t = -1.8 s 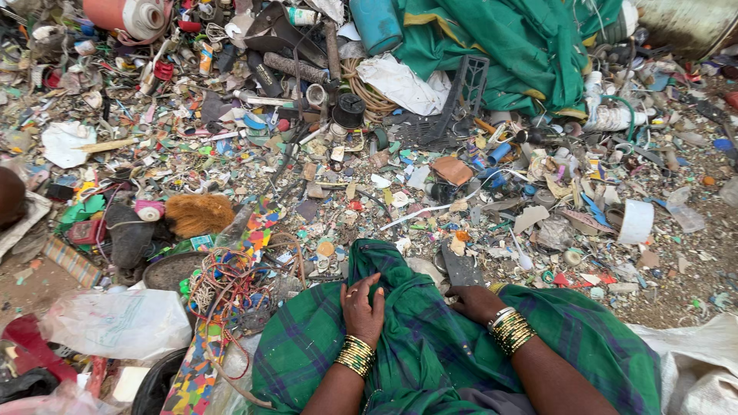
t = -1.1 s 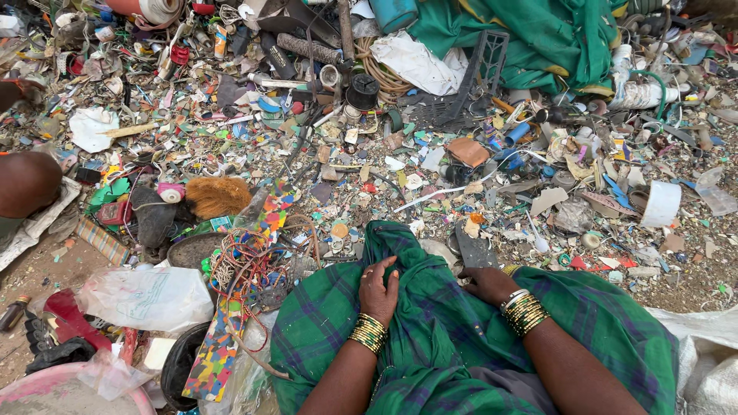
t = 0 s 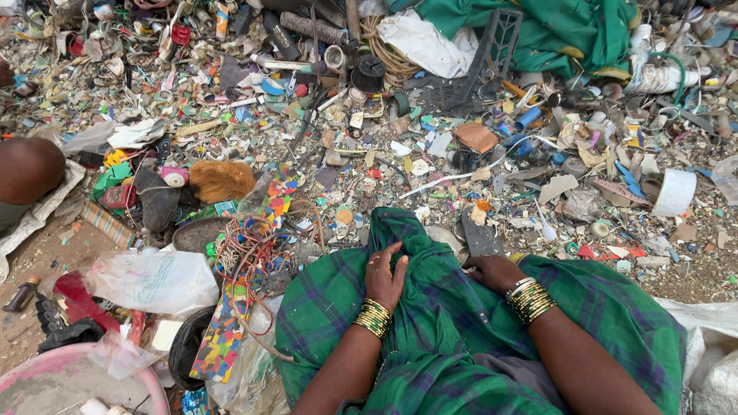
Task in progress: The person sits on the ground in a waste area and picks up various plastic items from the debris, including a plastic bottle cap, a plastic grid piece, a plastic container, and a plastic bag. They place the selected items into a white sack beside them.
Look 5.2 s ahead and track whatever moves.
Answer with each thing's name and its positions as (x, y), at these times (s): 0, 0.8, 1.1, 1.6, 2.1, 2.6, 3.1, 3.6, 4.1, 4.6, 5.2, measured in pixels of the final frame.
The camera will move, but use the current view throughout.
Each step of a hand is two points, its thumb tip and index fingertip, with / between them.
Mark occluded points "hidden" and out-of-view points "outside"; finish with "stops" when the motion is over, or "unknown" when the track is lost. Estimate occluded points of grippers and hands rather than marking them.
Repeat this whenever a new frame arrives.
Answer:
beige plastic shard: (558, 188) (558, 188) (549, 198) (525, 222) (441, 245) (444, 250) (443, 246) (447, 248) (453, 253) (450, 239) (444, 239)
blue bottle cap: hidden hidden (560, 163) (560, 163) (560, 163) (538, 188) (514, 217) (447, 279) (453, 284) (452, 270) (445, 277)
cream jagged plastic piece: hidden (588, 157) (588, 157) (588, 157) (588, 157) (588, 157) (588, 157) (582, 162) (553, 174) (543, 199) (469, 263)
left hand: (406, 255)/(400, 243) (426, 242)/(422, 224) (450, 254)/(450, 238) (451, 261)/(450, 245) (439, 256)/(441, 255) (442, 265)/(448, 262) (440, 256)/(449, 255) (447, 266)/(454, 266) (456, 274)/(462, 274) (447, 256)/(458, 255) (449, 264)/(456, 262)
right hand: (465, 274)/(460, 265) (501, 232)/(497, 215) (550, 214)/(547, 180) (523, 235)/(525, 235) (490, 220)/(487, 209) (549, 188)/(543, 181) (511, 238)/(507, 214) (568, 166)/(583, 154) (553, 191)/(553, 176) (544, 217)/(552, 173) (526, 201)/(528, 188)

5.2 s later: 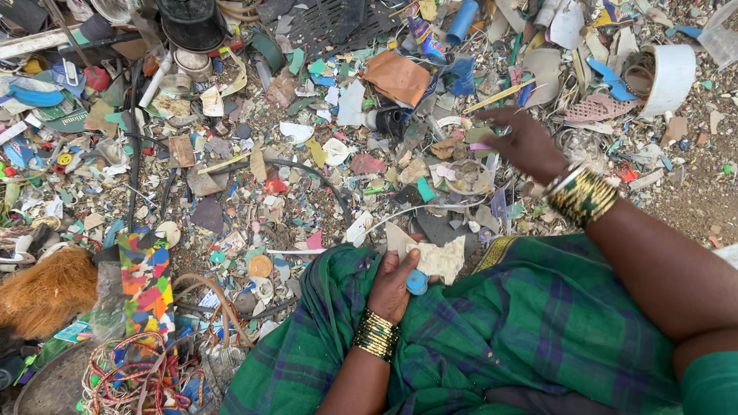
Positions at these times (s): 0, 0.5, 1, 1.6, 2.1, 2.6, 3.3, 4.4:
beige plastic shard: (401, 242) (394, 241) (387, 239) (391, 237) (381, 234) (359, 224) (333, 230) (328, 228)
blue bottle cap: (416, 281) (414, 275) (412, 270) (414, 269) (411, 262) (391, 264) (370, 266) (368, 264)
cream jagged plastic piece: (441, 258) (462, 289) (429, 241) (429, 239) (427, 235) (406, 234) (382, 233) (378, 229)
long white plastic strip: (390, 217) (390, 217) (390, 217) (390, 217) (425, 209) (455, 202) (421, 159) (421, 159)
dark grey flat plastic plate: (444, 227) (444, 227) (444, 227) (444, 227) (444, 227) (444, 227) (429, 236) (470, 202)
translucent grey plastic piece: (542, 74) (542, 74) (499, 99) (503, 85) (406, 220) (385, 221) (356, 224) (351, 224)
left hand: (414, 252)/(420, 239) (443, 295)/(449, 281) (412, 246)/(408, 244) (413, 244)/(414, 236) (407, 235)/(406, 218) (384, 236)/(377, 219) (361, 237)/(353, 231) (356, 232)/(351, 220)
right hand: (482, 139)/(479, 117) (529, 104)/(556, 32) (516, 104)/(507, 70) (523, 87)/(512, 71) (443, 212)/(424, 200) (471, 202)/(458, 169) (429, 238)/(410, 205) (431, 219)/(421, 213)

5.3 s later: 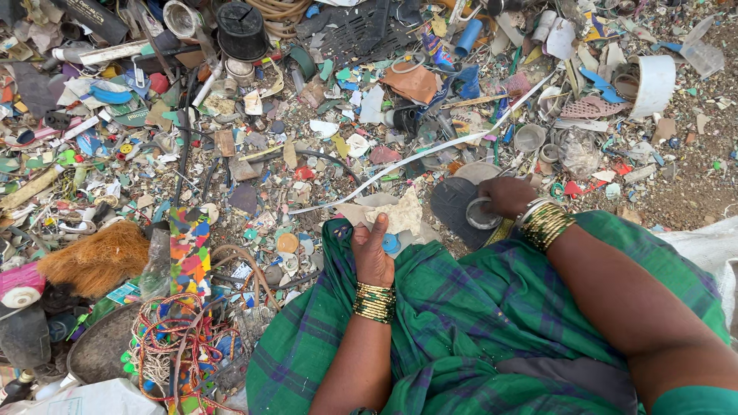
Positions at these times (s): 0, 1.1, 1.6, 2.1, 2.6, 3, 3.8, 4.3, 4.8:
beige plastic shard: (355, 214) (398, 220) (351, 222) (362, 224) (377, 227) (378, 229) stops
blue bottle cap: (390, 243) (414, 262) (377, 259) (389, 260) (399, 265) (399, 266) (400, 268) stops
cream jagged plastic piece: (400, 214) (439, 243) (394, 232) (408, 234) (422, 243) (420, 243) (420, 245) (424, 249) (426, 248)
dark grey flat plastic plate: (458, 207) hidden hidden (197, 367) stops
translucent grey plastic piece: (377, 202) (423, 220) (373, 216) (386, 217) (402, 223) (402, 224) (402, 227) stops
clear round plastic ring: (483, 213) (445, 206) (385, 208) (401, 210) (416, 217) (415, 217) (414, 220) stops
left hand: (382, 217)/(375, 212) (421, 239)/(420, 216) (374, 232)/(373, 224) (387, 232)/(384, 221) (403, 240)/(402, 226) (403, 240)/(401, 227) (403, 242)/(398, 224) (406, 246)/(400, 227) (408, 246)/(406, 231)
right hand: (478, 213)/(481, 200) (443, 209)/(441, 192) (504, 166)/(504, 160) (454, 193)/(462, 186) (518, 137)/(516, 135) (530, 162)/(539, 156) (540, 146)/(535, 138) (526, 125)/(524, 118) (525, 128)/(538, 112)

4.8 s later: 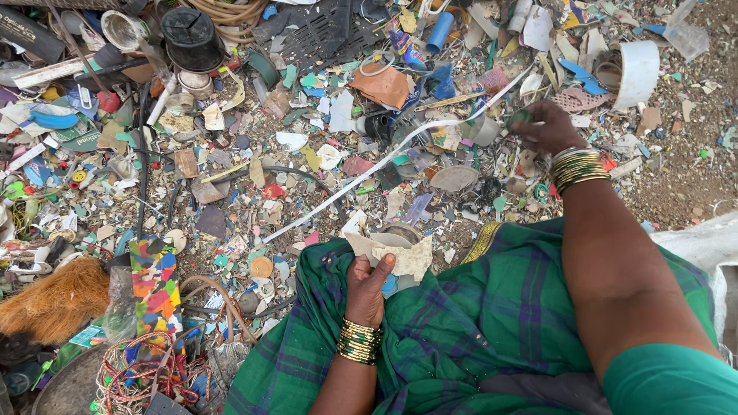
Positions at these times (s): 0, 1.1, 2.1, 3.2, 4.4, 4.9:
beige plastic shard: (362, 244) (363, 237) (362, 234) (318, 245) (334, 245) (332, 244)
blue bottle cap: (389, 284) (391, 276) (389, 275) (367, 262) (382, 262) (379, 262)
cream jagged plastic piece: (409, 258) (411, 250) (410, 243) (370, 225) (390, 225) (389, 224)
long white plastic strip: (398, 148) (398, 148) (396, 149) (429, 162) stops
translucent grey plastic piece: (390, 240) (391, 231) (384, 228) (338, 224) (354, 223) (352, 222)
clear round plastic ring: (400, 232) (402, 224) (395, 219) (346, 211) (361, 210) (359, 209)
orange-brown plastic piece: (381, 85) (381, 85) (381, 85) (381, 85) (365, 81) (360, 91)
left hand: (390, 258)/(388, 240) (393, 248)/(389, 232) (386, 247)/(380, 229) (346, 239)/(345, 234) (364, 242)/(359, 236) (362, 240)/(356, 233)
right hand: (507, 123)/(519, 105) (557, 192)/(534, 173) (453, 148)/(443, 118) (427, 153)/(451, 152) (383, 127)/(386, 106) (387, 152)/(390, 127)

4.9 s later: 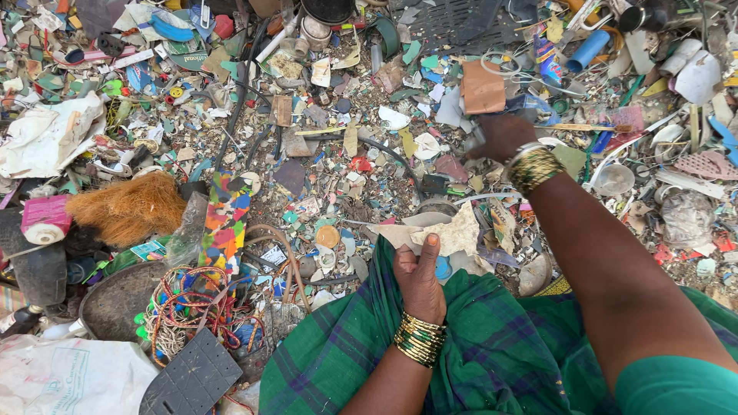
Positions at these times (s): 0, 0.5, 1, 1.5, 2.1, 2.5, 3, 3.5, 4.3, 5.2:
beige plastic shard: (394, 234) (389, 236) (392, 237) (429, 221) (414, 247) (611, 306) outside hidden hidden hidden
blue bottle cap: (442, 267) (434, 269) (437, 271) (457, 269) (452, 320) outside outside hidden hidden hidden
cream jagged plastic piece: (457, 232) (444, 235) (451, 239) (484, 238) (477, 281) (637, 389) outside hidden hidden hidden
pink plastic grid piece: (706, 166) (706, 166) (706, 166) (706, 166) (706, 166) (706, 166) (706, 166) (706, 166) (676, 161) (534, 258)
translucent grey plastic piece: (426, 219) (419, 222) (425, 225) (460, 219) (458, 253) (681, 356) hidden hidden hidden hidden
clear round plastic ring: (437, 209) (431, 211) (435, 214) (474, 210) (478, 247) (719, 367) hidden hidden hidden hidden
yellowish toothbrush: (579, 127) (579, 127) (546, 154) (585, 191) outside outside hidden hidden hidden hidden
bunch of green and white plastic caps: (475, 143) (629, 130) (608, 166) (585, 204) outside outside hidden hidden hidden hidden
left hand: (432, 241)/(425, 231) (425, 241)/(420, 241) (430, 245)/(425, 239) (463, 239)/(462, 230) (458, 282)/(447, 270) (675, 389)/(657, 355) outside (478, 258)/(476, 232) (463, 303)/(456, 276) (487, 301)/(491, 281)
right hand: (468, 158)/(479, 134) (631, 91)/(622, 100) (544, 157)/(559, 135) (585, 187)/(564, 185) outside outside outside outside (678, 196)/(654, 179) (630, 165)/(630, 160)

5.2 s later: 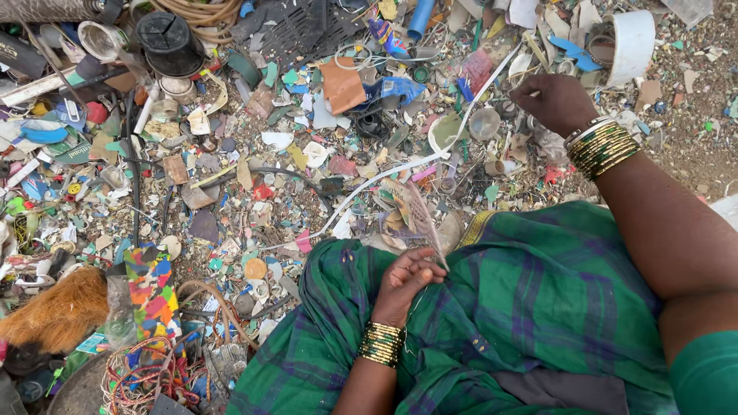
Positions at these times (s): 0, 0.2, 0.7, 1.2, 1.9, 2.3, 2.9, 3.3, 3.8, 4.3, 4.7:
small grey container with white cap: hidden (517, 111) (530, 107) (562, 113) (540, 123) (525, 150) (414, 276) (411, 271) (413, 270) (419, 268) (418, 266)
white rectangular plastic piece: hidden hidden hidden (547, 102) (547, 102) (547, 102) (547, 102) (547, 102) (547, 102) (530, 116) (515, 119)
left hand: (430, 270)/(433, 249) (428, 267)/(426, 245) (431, 265)/(429, 242) (429, 264)/(428, 241) (427, 265)/(425, 243) (386, 254)/(399, 229) (398, 257)/(414, 250) (399, 255)/(408, 242) (402, 255)/(409, 239) (409, 252)/(415, 237) (403, 249)/(418, 230)
right hand: (512, 100)/(512, 95) (514, 119)/(509, 98) (534, 105)/(518, 94) (580, 64)/(545, 96) (526, 139)/(533, 108) (513, 132)/(498, 143) (513, 155)/(512, 155) (517, 172)/(521, 160) (533, 144)/(539, 136) (539, 146)/(533, 82) (526, 141)/(512, 105)

